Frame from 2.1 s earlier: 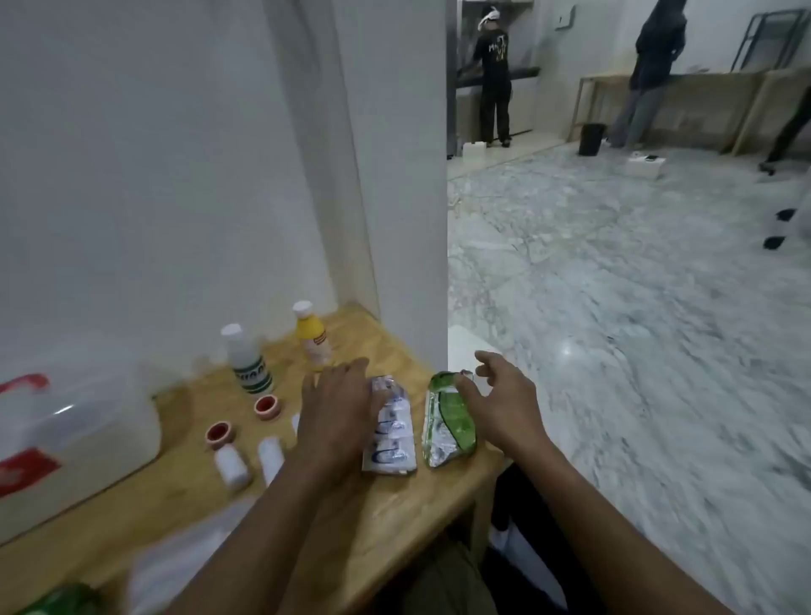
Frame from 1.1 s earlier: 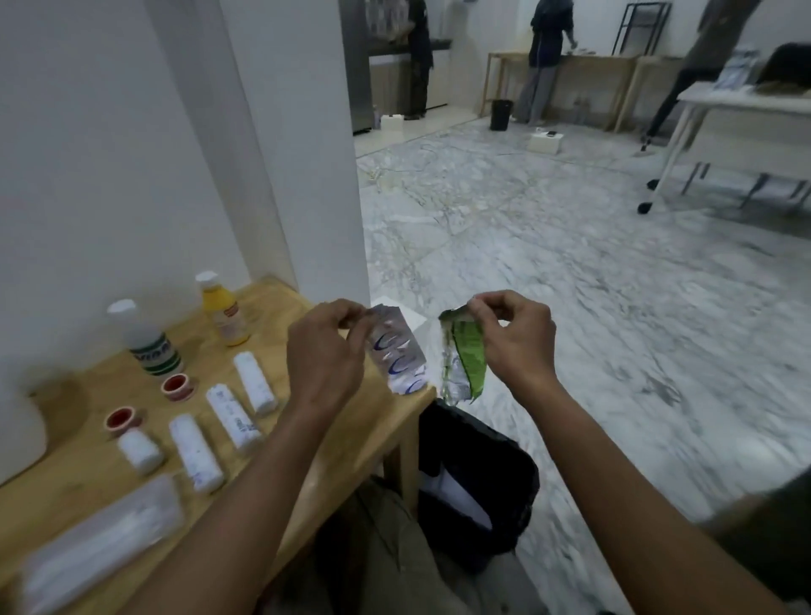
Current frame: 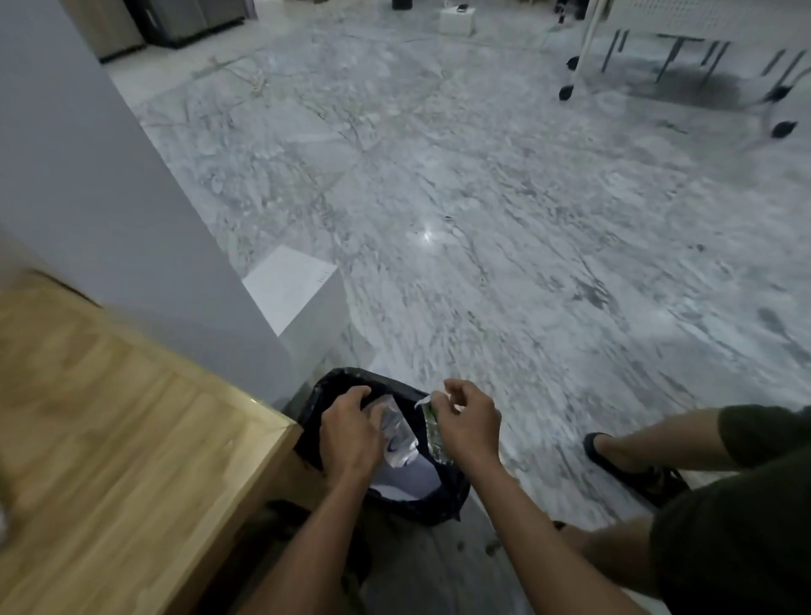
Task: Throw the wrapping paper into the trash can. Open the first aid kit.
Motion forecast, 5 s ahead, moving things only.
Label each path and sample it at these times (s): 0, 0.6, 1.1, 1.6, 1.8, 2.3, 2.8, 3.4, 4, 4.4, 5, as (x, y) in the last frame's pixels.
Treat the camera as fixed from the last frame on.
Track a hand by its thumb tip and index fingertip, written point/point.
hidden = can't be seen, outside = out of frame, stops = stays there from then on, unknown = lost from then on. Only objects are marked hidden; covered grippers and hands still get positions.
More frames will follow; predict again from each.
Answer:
silver and blue wrapper: (394, 431) (397, 477) (397, 477) hidden hidden hidden hidden hidden hidden hidden hidden
green foil wrapper: (435, 431) (421, 469) (421, 469) hidden hidden hidden hidden hidden hidden hidden hidden
left hand: (381, 402)/(370, 388) (389, 396)/(364, 377) (369, 379)/(344, 338) outside unknown
right hand: (438, 393)/(443, 385) (435, 391)/(452, 374) (431, 350)/(447, 320) outside outside outside unknown

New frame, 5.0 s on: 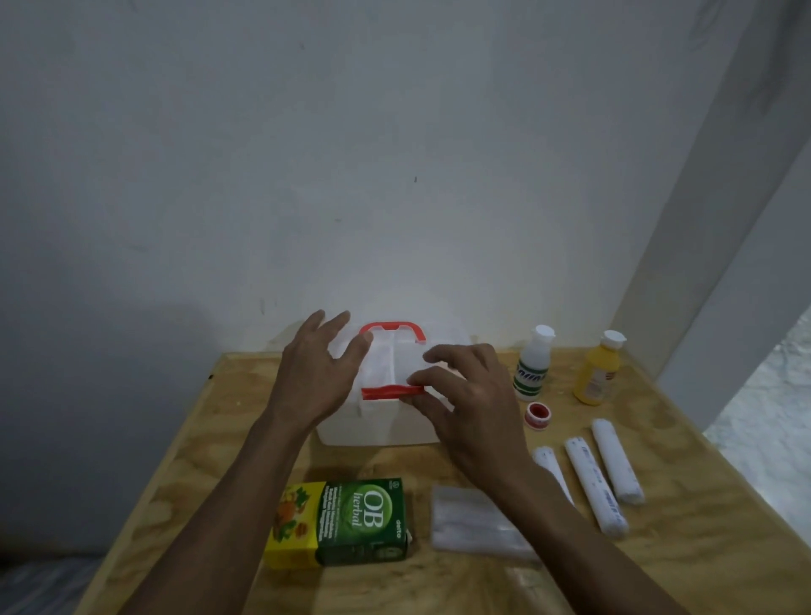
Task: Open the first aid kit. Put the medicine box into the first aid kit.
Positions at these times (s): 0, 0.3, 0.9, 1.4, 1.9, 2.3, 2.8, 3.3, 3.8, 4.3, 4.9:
green and yellow medicine box: (337, 522) (337, 522) (337, 522) (337, 522) (337, 522) (337, 522) (340, 519) (423, 496) (455, 346) (420, 369) (417, 386)
left hand: (365, 330)/(343, 307) (357, 331)/(337, 311) (371, 366)/(323, 329) (364, 366)/(339, 330) (362, 367)/(347, 346) (371, 357)/(351, 332) (367, 361)/(359, 340) stops
right hand: (409, 392)/(418, 375) (407, 390)/(412, 378) (403, 229)/(413, 228) (406, 205)/(422, 200) (412, 216)/(423, 204) (428, 376)/(432, 348) (351, 549)/(363, 474) (453, 547)/(444, 445) (464, 348)/(469, 303) (413, 373)/(416, 338) (419, 372)/(408, 346)

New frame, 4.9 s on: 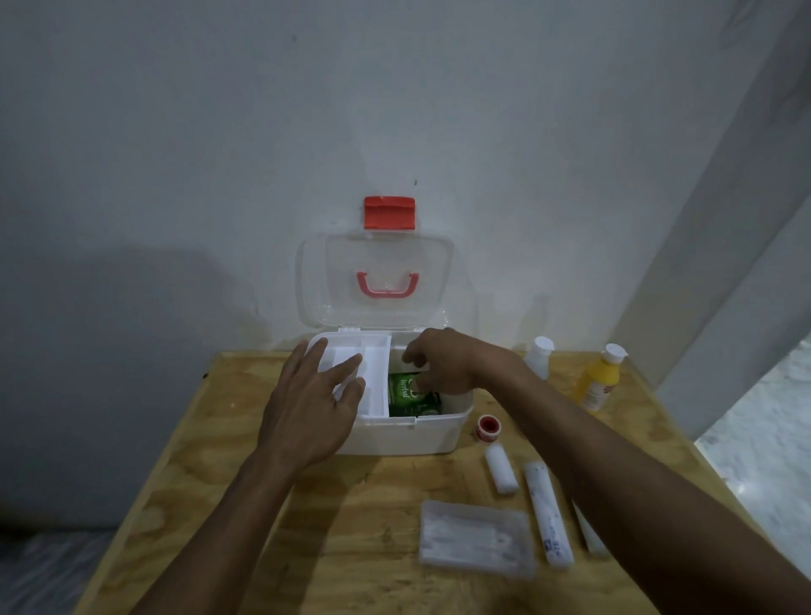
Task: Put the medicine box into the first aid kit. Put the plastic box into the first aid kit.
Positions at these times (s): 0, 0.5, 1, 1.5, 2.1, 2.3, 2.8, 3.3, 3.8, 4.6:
clear flat plastic box: (476, 538) (476, 538) (476, 538) (476, 538) (476, 538) (480, 543) (503, 477) (434, 362) (416, 369) (406, 372)
right hand: (414, 381)/(404, 353) (402, 391)/(394, 347) (393, 386)/(391, 334) (421, 359)/(426, 311) (501, 580)/(498, 490) (497, 589)/(491, 495) (518, 517)/(518, 436) (437, 373)/(450, 326) (409, 385)/(420, 338) (403, 395)/(410, 351)

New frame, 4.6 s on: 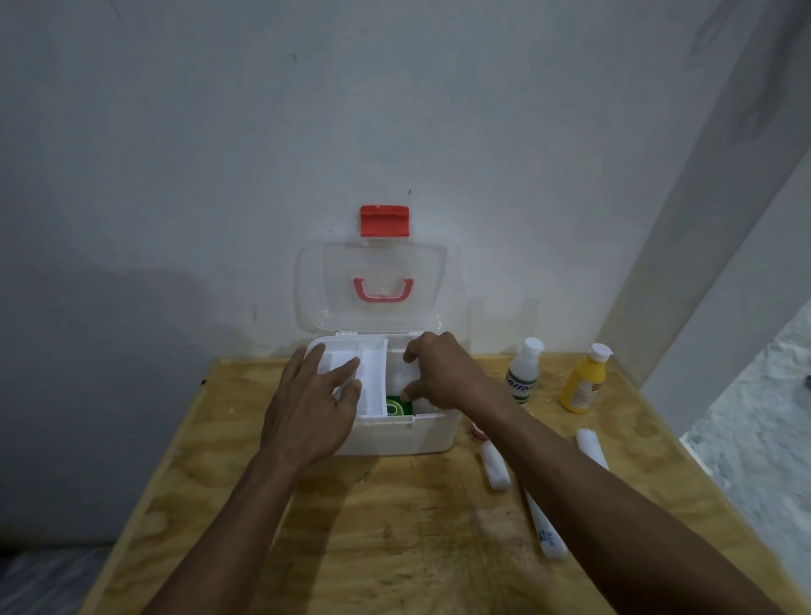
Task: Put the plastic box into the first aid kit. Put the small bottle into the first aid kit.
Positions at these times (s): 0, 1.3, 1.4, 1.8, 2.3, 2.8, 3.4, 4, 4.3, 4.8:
red and white tape roll: (478, 431) (478, 431) (478, 431) (478, 431) (478, 431) (478, 431) (478, 431) (480, 436) (462, 461) (460, 467)
left hand: (354, 379)/(352, 356) (356, 379)/(352, 356) (357, 379)/(353, 355) (355, 378)/(352, 356) (354, 378)/(353, 355) (355, 378)/(352, 358) (490, 449)/(497, 427) (482, 452)/(495, 431) (468, 470)/(472, 458) (467, 475)/(472, 464)
right hand: (400, 396)/(406, 353) (392, 348)/(400, 342) (388, 344)/(397, 337) (382, 348)/(390, 341) (385, 342)/(394, 341) (459, 320)/(453, 320) (533, 418)/(534, 406) (533, 428)/(527, 426) (526, 433)/(526, 432) (527, 435)/(528, 442)

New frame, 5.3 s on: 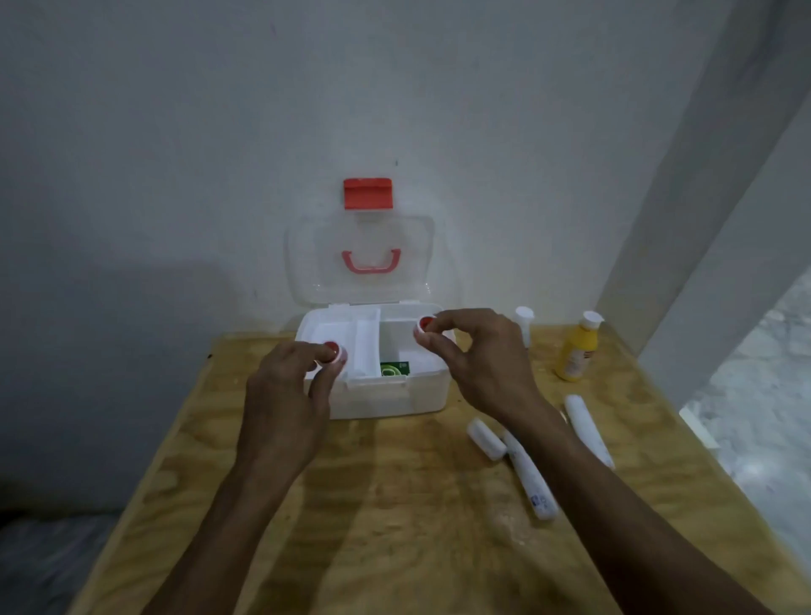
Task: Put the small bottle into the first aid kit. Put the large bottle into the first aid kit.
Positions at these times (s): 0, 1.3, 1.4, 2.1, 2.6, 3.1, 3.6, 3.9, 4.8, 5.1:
red and white tape roll: (332, 353) (318, 333) stops
red and white tape roll: (427, 327) (338, 325) stops
white bottle with green label: (522, 325) (522, 325) (522, 325) (522, 325) (522, 325) (525, 328) (544, 317) (476, 289) (411, 326) (409, 333)
yellow bottle with white cap: (578, 347) (578, 347) (578, 347) (578, 347) (578, 347) (580, 343) (595, 327) (550, 292) (434, 337) (430, 344)
left hand: (339, 357)/(337, 353) (319, 333)/(313, 322) (320, 333)/(314, 322) (507, 325)/(490, 279) (533, 330)/(524, 302) (533, 324)/(527, 306) (551, 297)/(543, 282) (473, 247)/(462, 230) (415, 294)/(410, 280) (414, 307)/(413, 293)
right hand: (419, 328)/(424, 332) (332, 322)/(335, 316) (330, 324)/(332, 318) (584, 297)/(588, 283) (584, 328)/(598, 312) (583, 325)/(594, 314) (607, 298)/(614, 290) (569, 253)/(575, 243) (434, 309)/(440, 298) (428, 319)/(434, 310)

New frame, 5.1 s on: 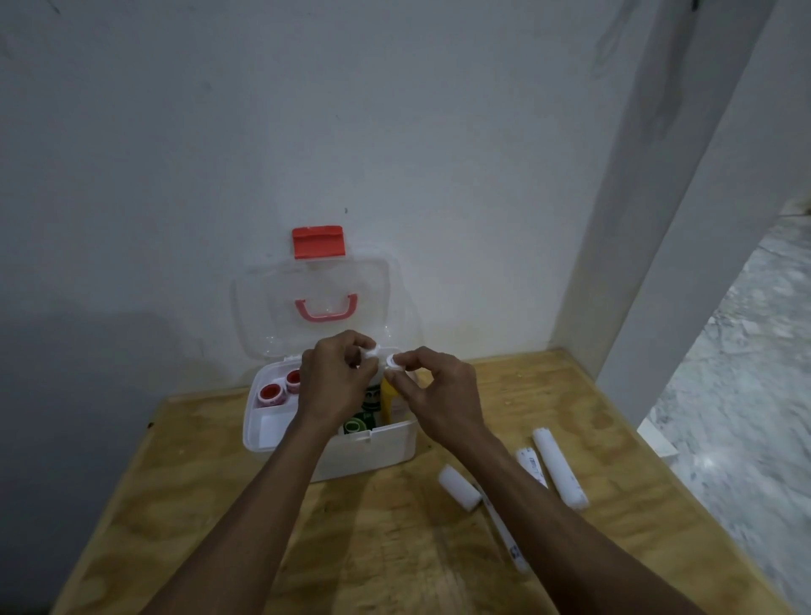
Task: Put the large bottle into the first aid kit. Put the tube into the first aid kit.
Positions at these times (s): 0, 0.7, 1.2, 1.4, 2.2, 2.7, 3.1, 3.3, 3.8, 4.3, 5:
short white gauze roll: (460, 488) (460, 488) (461, 488) (458, 485) (446, 486) (296, 416) (281, 413) (283, 420) stops
long white bandage roll with blue print: (507, 535) (507, 535) (507, 535) (508, 513) (511, 511) (394, 413) (324, 377) (323, 382) (317, 389) (321, 402) (321, 402)
left hand: (375, 355)/(373, 340) (367, 354)/(366, 333) (464, 470)/(444, 455) (474, 468)/(450, 457) (460, 488)/(453, 472) (302, 432)/(290, 402) (279, 423)/(276, 398) (284, 420)/(276, 399) (280, 419)/(276, 399) (284, 408)/(277, 390) (536, 462)/(512, 432)
right hand: (390, 368)/(396, 358) (412, 372)/(418, 353) (497, 518)/(505, 498) (506, 527)/(513, 512) (513, 522)/(517, 506) (388, 415)/(398, 397) (319, 370)/(336, 362) (315, 375)/(334, 364) (311, 386)/(330, 381) (343, 383)/(352, 367) (546, 428)/(558, 416)

